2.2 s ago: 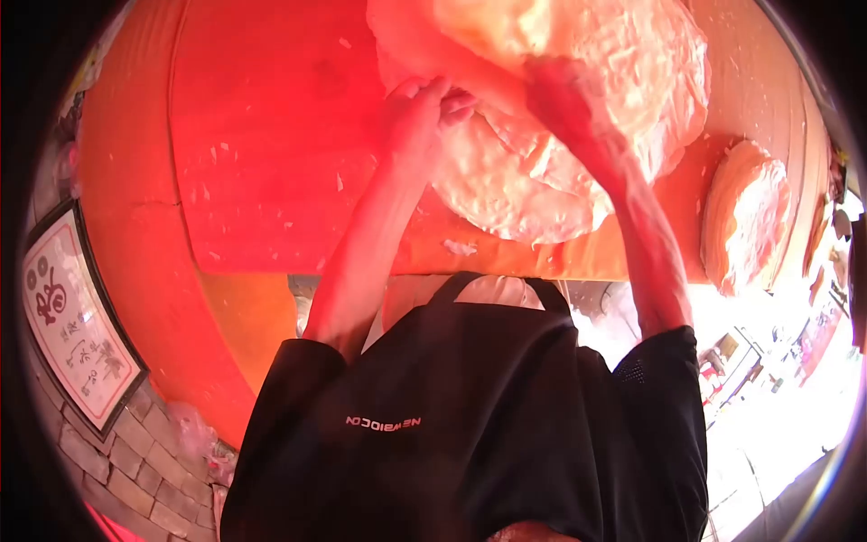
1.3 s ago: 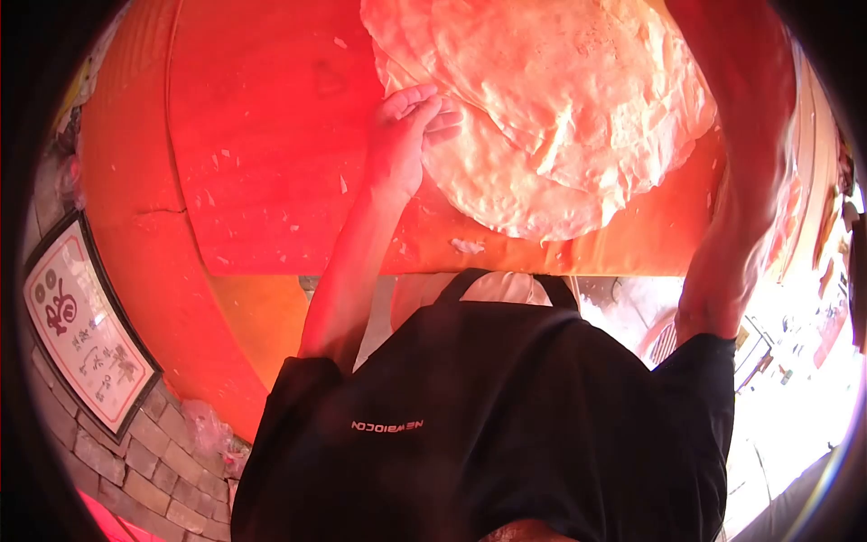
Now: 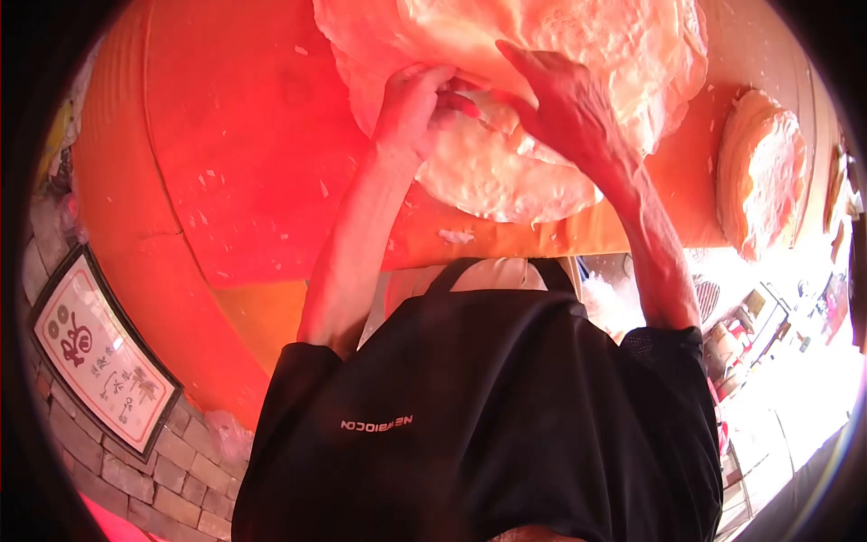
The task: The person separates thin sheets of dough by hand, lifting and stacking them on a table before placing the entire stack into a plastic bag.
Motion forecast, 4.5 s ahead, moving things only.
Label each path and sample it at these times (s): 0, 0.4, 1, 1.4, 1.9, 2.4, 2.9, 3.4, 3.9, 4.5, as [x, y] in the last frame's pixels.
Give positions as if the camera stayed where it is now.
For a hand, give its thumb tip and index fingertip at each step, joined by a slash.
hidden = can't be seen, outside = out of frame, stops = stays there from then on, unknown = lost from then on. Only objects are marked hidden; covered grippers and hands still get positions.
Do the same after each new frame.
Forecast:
bunch of thin round dough sheets: [528, 34] [597, 35] [684, 51] [575, 7] outside [576, 61] [600, 79] [587, 89] [618, 86] [522, 82]
left hand: [449, 64]/[459, 69] [441, 77]/[451, 82] [480, 102]/[478, 105] [494, 52]/[499, 56] [487, 25]/[498, 32] [477, 100]/[490, 92] [496, 139]/[514, 138] [508, 128]/[510, 143] [535, 162]/[530, 159] [323, 84]/[345, 66]
right hand: [518, 81]/[510, 49] [628, 9]/outside [706, 17]/[711, 5] [584, 45]/[581, 40] [545, 47]/[537, 14] [630, 177]/[623, 130] [577, 156]/[577, 134] [562, 140]/[565, 127] [501, 67]/[543, 40] [718, 82]/[728, 57]

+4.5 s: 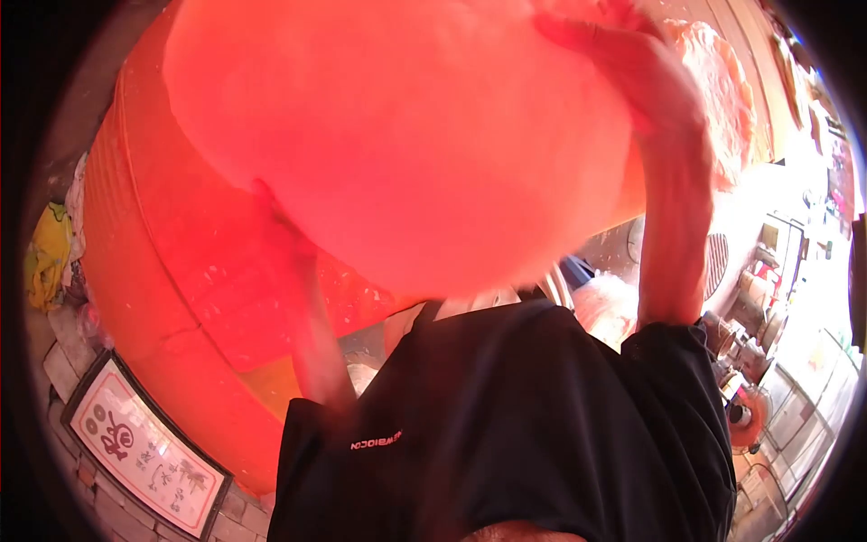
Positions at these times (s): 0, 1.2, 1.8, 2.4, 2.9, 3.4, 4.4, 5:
bunch of thin round dough sheets: [404, 122] [436, 135] [444, 142] [438, 148] [444, 151] [727, 118] [701, 123] [709, 92]
left hand: [272, 176]/[287, 156] [315, 195]/[308, 175] [353, 214]/[335, 191] [324, 192]/[323, 193] [348, 215]/[331, 196] [690, 51]/[672, 25] [688, 69]/[673, 71] [453, 203]/[443, 194]
right hand: [546, 30]/[564, 1] [543, 104]/[537, 98] [537, 85]/[539, 90] [532, 108]/[533, 111] [527, 119]/[535, 122] [788, 143]/[785, 135] [737, 133]/[743, 135] [563, 163]/[570, 131]

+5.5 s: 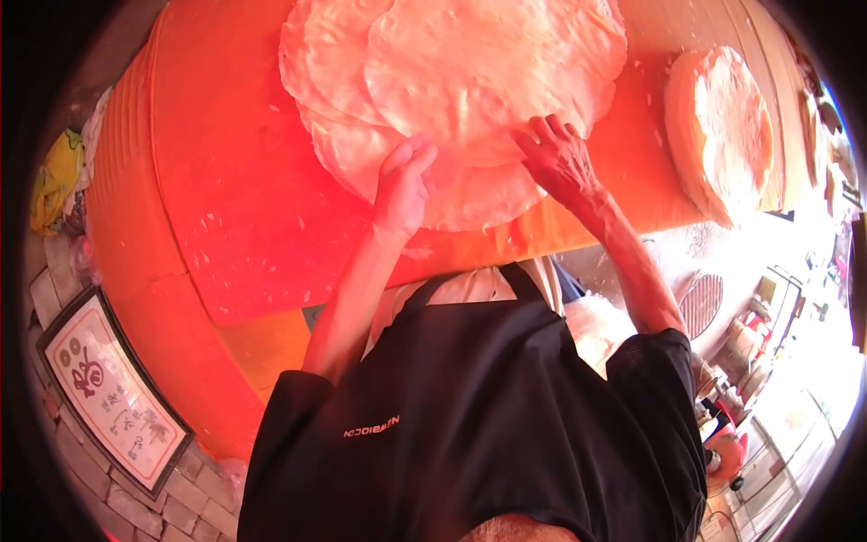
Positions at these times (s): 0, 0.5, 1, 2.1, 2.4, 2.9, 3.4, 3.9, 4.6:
bunch of thin round dough sheets: [488, 68] [479, 6] [433, 44] [418, 37] [404, 36] [413, 38] [424, 5] [467, 25] [471, 0]
left hand: [423, 145]/[432, 137] [372, 142]/[377, 133] [364, 119]/[369, 115] [349, 133]/[355, 125] [350, 123]/[353, 118] [366, 111]/[371, 115] [349, 144]/[364, 141] [345, 173]/[348, 168] [438, 60]/[445, 61]
right hand: [531, 145]/[522, 134] [492, 55]/[480, 48] [428, 99]/[419, 95] [417, 71]/[407, 70] [412, 86]/[409, 85] [378, 90]/[378, 88] [428, 15]/[418, 7] outside [471, 29]/[467, 26]

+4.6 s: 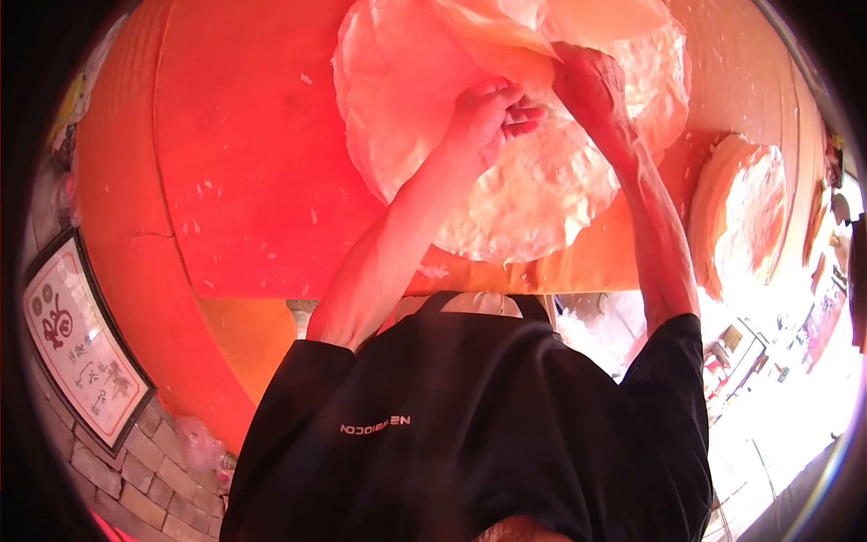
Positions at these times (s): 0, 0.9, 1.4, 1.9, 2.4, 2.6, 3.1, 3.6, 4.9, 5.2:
bunch of thin round dough sheets: [569, 30] [574, 33] [531, 53] [557, 51] [550, 78] [748, 105] [625, 57] [604, 61] [566, 42] [712, 29]
left hand: [517, 86]/[523, 89] [437, 116]/[444, 109] [460, 90]/[466, 99] [435, 110]/[448, 109] [434, 195]/[437, 188] [508, 146]/[512, 142] [557, 113]/[559, 117] [563, 101]/[573, 101] [513, 98]/[515, 97] [506, 95]/[508, 90]
right hand: [559, 63]/[555, 56] [562, 74]/[549, 63] [492, 94]/[486, 74] [518, 66]/[513, 45] [588, 80]/[594, 79] unknown

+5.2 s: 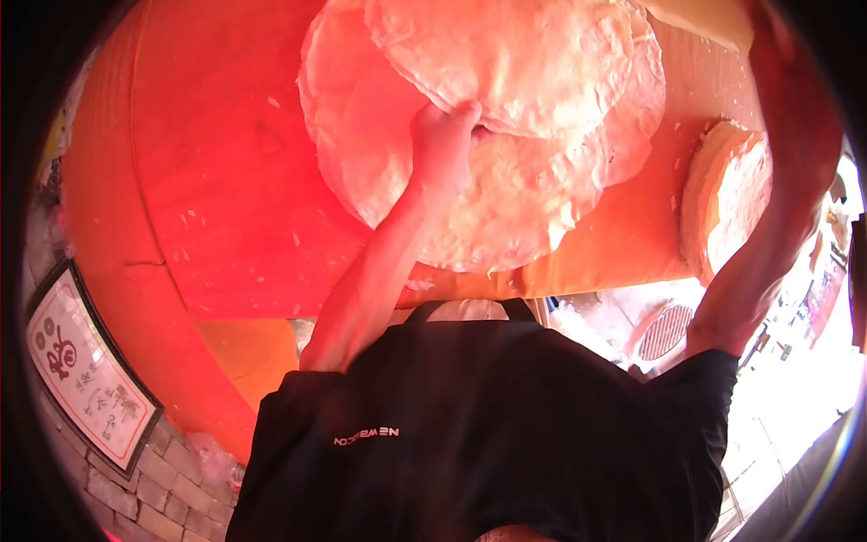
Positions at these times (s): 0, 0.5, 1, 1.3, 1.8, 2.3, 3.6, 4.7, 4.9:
bunch of thin round dough sheets: [698, 19] [519, 75] [515, 86] [522, 90] [711, 113] [728, 159] [641, 330] [469, 200] [470, 177]
left hand: [476, 103]/[478, 97] [464, 151]/[463, 133] [441, 109]/[453, 101] [480, 144]/[500, 135] [452, 202]/[463, 197] [438, 236]/[453, 232] [393, 258]/[388, 243] [363, 234]/[411, 223] [372, 235]/[423, 226]

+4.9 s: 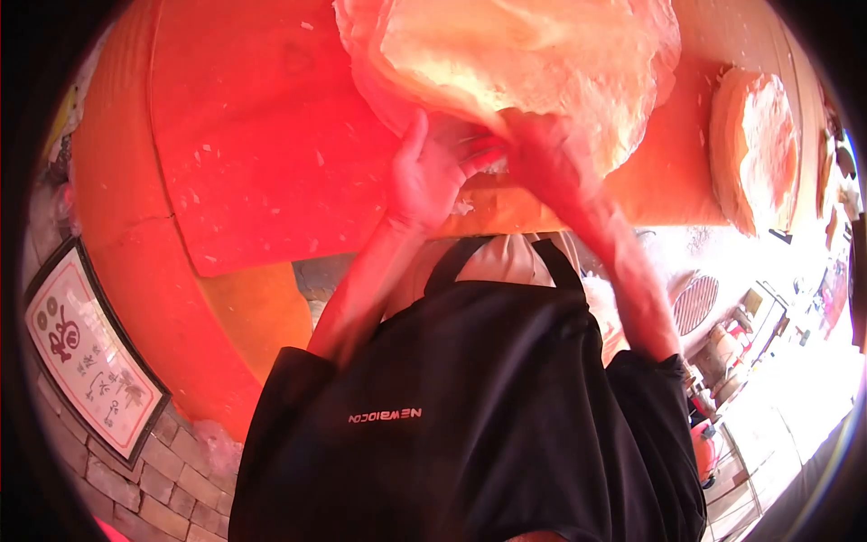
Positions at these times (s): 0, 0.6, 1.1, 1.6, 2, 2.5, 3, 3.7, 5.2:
bunch of thin round dough sheets: [515, 68] [515, 72] [558, 63] [469, 60] [498, 81] [600, 114] [783, 181] [756, 166] [758, 164]
left hand: [414, 114]/[470, 107] [403, 132]/[473, 121] [488, 186]/[511, 197] [354, 100]/[397, 78] [385, 108]/[381, 90] [436, 102]/[413, 69] [772, 123]/[768, 106] [758, 113]/[743, 100] [758, 102]/[738, 94]
right hand: [501, 143]/[510, 130] [496, 178]/[502, 165] [543, 83]/[550, 64] [622, 93]/[613, 89] [610, 125]/[601, 128] [702, 121]/[690, 119] [818, 226]/[816, 218] [772, 209]/[767, 202] [768, 222]/[761, 207]

